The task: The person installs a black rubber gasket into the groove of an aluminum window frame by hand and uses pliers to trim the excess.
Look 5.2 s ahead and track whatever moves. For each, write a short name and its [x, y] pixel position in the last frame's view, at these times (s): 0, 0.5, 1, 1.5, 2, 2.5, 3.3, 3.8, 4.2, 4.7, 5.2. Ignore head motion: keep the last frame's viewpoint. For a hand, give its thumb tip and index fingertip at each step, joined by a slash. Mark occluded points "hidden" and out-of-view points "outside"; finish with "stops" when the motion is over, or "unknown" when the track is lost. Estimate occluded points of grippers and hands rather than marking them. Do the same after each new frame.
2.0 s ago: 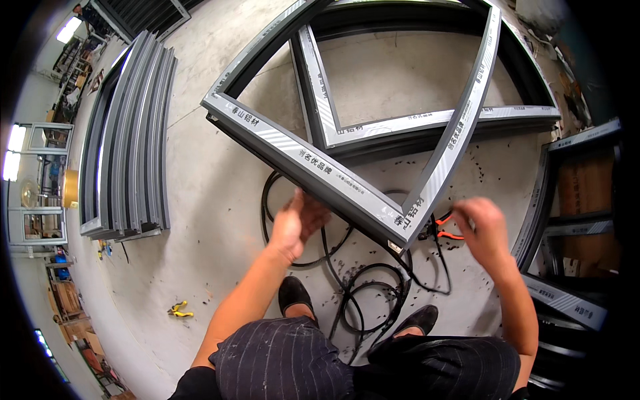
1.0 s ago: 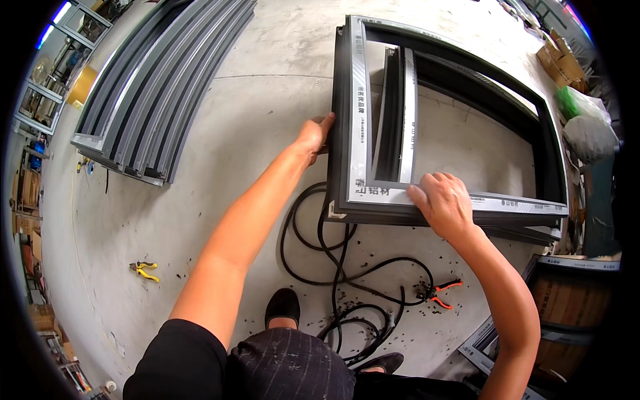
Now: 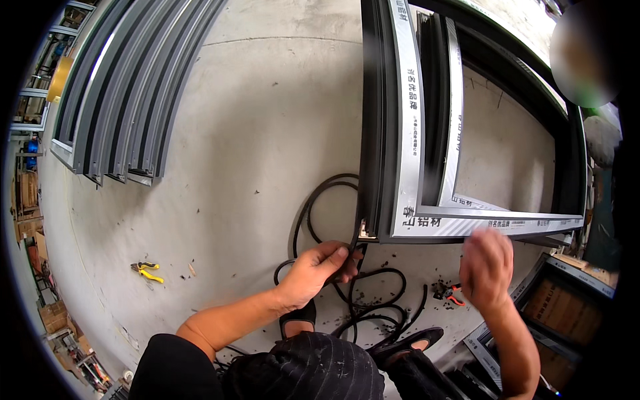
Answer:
red and black handled pliers: [450, 294] [448, 294] [447, 302] [401, 269] [390, 261] [391, 259] [435, 251] [441, 262] stops
left hand: [348, 252]/[359, 259] [354, 249]/[362, 256] [360, 246]/[366, 255] [357, 247]/[362, 254] [352, 252]/[349, 249] [353, 252]/[350, 248] [357, 252]/[362, 247] [356, 220]/[363, 219] [368, 210]/[365, 219] [373, 214]/[360, 221] [368, 222]/[362, 236]
right hand: [468, 259]/[469, 244] [449, 304]/[459, 277] [445, 312]/[442, 298] [389, 290]/[400, 273] [378, 278]/[384, 257] [378, 275]/[388, 257] [427, 267]/[436, 252] [361, 289]/[363, 280] [358, 290]/[346, 287] [359, 290]/[344, 291] [372, 289]/[373, 276]

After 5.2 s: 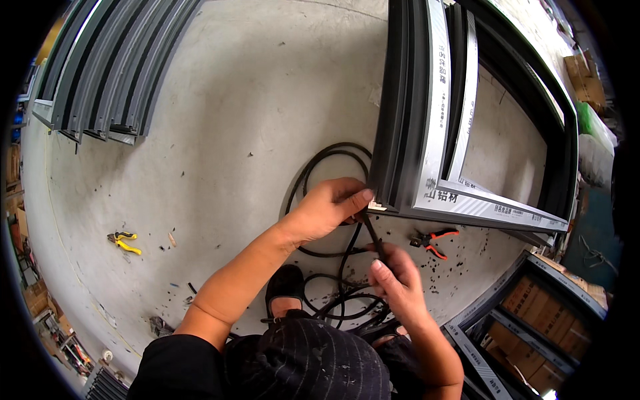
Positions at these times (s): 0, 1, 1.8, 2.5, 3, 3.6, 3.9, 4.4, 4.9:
dark aluminum window frame with white film: [480, 107] [480, 107] [483, 122] [474, 95] [473, 89] [461, 85] stops
long black rubber gasket: [348, 250] [354, 253] [398, 261] [424, 237] [422, 238] [412, 236] [413, 236] [407, 238] [400, 243]
left hand: [373, 193]/[364, 207] [377, 209]/[378, 215] [381, 209]/[379, 212] [271, 17]/[276, 28] [290, 11]/[292, 21] [301, 16]/[300, 29] [311, 24]/[311, 40] [343, 48]/[338, 57] [383, 86]/[379, 96]
right hand: [373, 264]/[372, 250] [417, 230]/[412, 216] [566, 251]/[568, 243] [517, 190]/[518, 180] [521, 291]/[527, 283] [527, 310]/[514, 315] [520, 286]/[518, 277] [517, 267]/[513, 267] [517, 264]/[514, 264]

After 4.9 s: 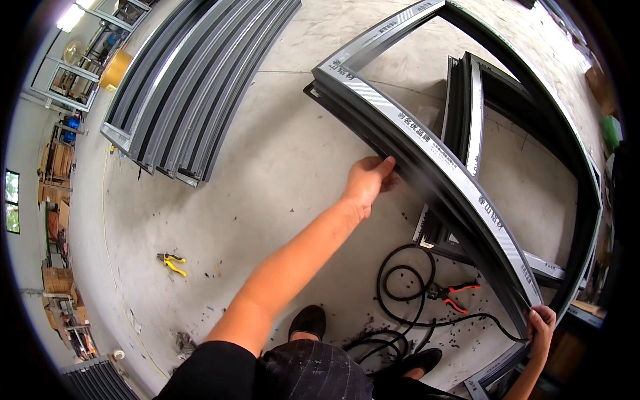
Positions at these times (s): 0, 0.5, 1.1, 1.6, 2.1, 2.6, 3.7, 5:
dark aluminum window frame with white film: [470, 140] [503, 162] [513, 187] [507, 190] [524, 206] [517, 206] [521, 213] [529, 223]
long black rubber gasket: [410, 292] [426, 313] [442, 326] [441, 327] [449, 332] [444, 332] [442, 340] [446, 350]
left hand: [393, 157]/[393, 165] [388, 152]/[385, 161] [393, 171]/[387, 177] [392, 166]/[389, 178] [427, 204]/[419, 205] [431, 212]/[422, 212] [453, 235]/[428, 217] [470, 260]/[464, 262]
right hand: [535, 313]/[533, 313] [527, 316]/[524, 318] [514, 320]/[519, 317] [519, 323]/[525, 315] [514, 343]/[522, 337] [516, 339]/[522, 333] [515, 343]/[520, 339] [522, 359]/[523, 357]

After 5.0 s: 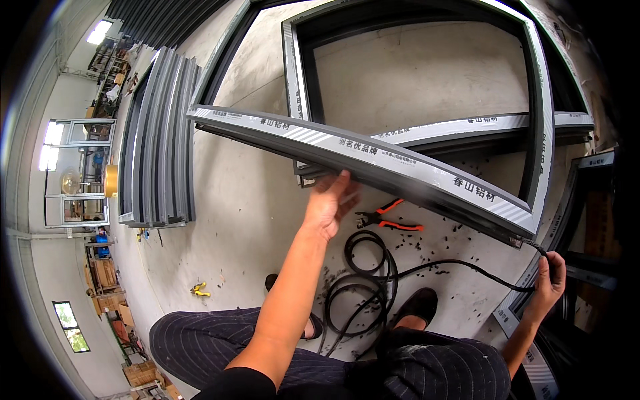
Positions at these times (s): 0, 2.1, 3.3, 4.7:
dark aluminum window frame with white film: [380, 95] [384, 93] [414, 111] [414, 97]
left hand: [348, 171]/[349, 176] [323, 113]/[327, 101] [357, 186]/[366, 193] [384, 237]/[400, 242]
right hand: [545, 259]/[546, 256] [489, 205]/[491, 190] [435, 304]/[436, 296] [499, 137]/[510, 140]

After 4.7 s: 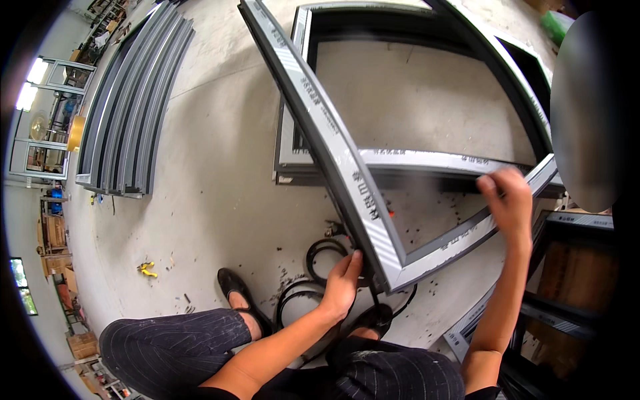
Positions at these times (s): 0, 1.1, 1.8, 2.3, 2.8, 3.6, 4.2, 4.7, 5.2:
dark aluminum window frame with white film: [410, 120] [388, 129] [389, 122] stops
long black rubber gasket: [335, 290] [276, 284] [263, 276] [253, 264] [251, 266] [243, 267] stops
red and black handled pliers: [390, 213] [390, 213] [390, 213] hidden hidden [278, 253] [262, 246] [261, 245] [278, 259]
left hand: [355, 252]/[368, 258] [238, 253]/[241, 270] [262, 250]/[276, 257] [264, 235]/[275, 247] [269, 239]/[276, 251] [267, 237]/[274, 246] [267, 240]/[271, 240] stops
right hand: [489, 182]/[497, 187] [400, 241]/[410, 241] [360, 322]/[358, 302] [363, 235]/[372, 216] [373, 274]/[380, 255] [295, 283]/[309, 260] [295, 275]/[300, 250] [298, 274]/[306, 251] [321, 285]/[325, 269]

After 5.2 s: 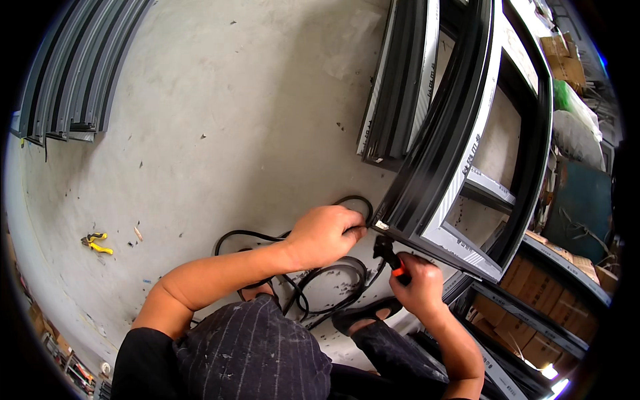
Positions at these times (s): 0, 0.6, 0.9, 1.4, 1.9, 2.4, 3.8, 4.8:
dark aluminum window frame with white film: [477, 137] [477, 137] [477, 137] [477, 137] [477, 137] [477, 137] [479, 157] [464, 135]
long black rubber gasket: [320, 266] [324, 270] [329, 272] [331, 273] [336, 279] [342, 275] [350, 274] [385, 297]
red and black handled pliers: [393, 263] [409, 273] stops
left hand: [361, 233]/[357, 231] [369, 215]/[370, 223] [385, 207]/[380, 213] [381, 213]/[372, 217] [389, 201]/[374, 205] [380, 229]/[369, 236] [380, 218]/[378, 225] [338, 113]/[335, 124]
right hand: [396, 276]/[401, 260] [336, 246]/[341, 233] [349, 252]/[351, 249] [351, 256]/[332, 258] [367, 289]/[365, 279] [412, 264]/[418, 253] [406, 252]/[412, 243] [467, 293]/[467, 291]

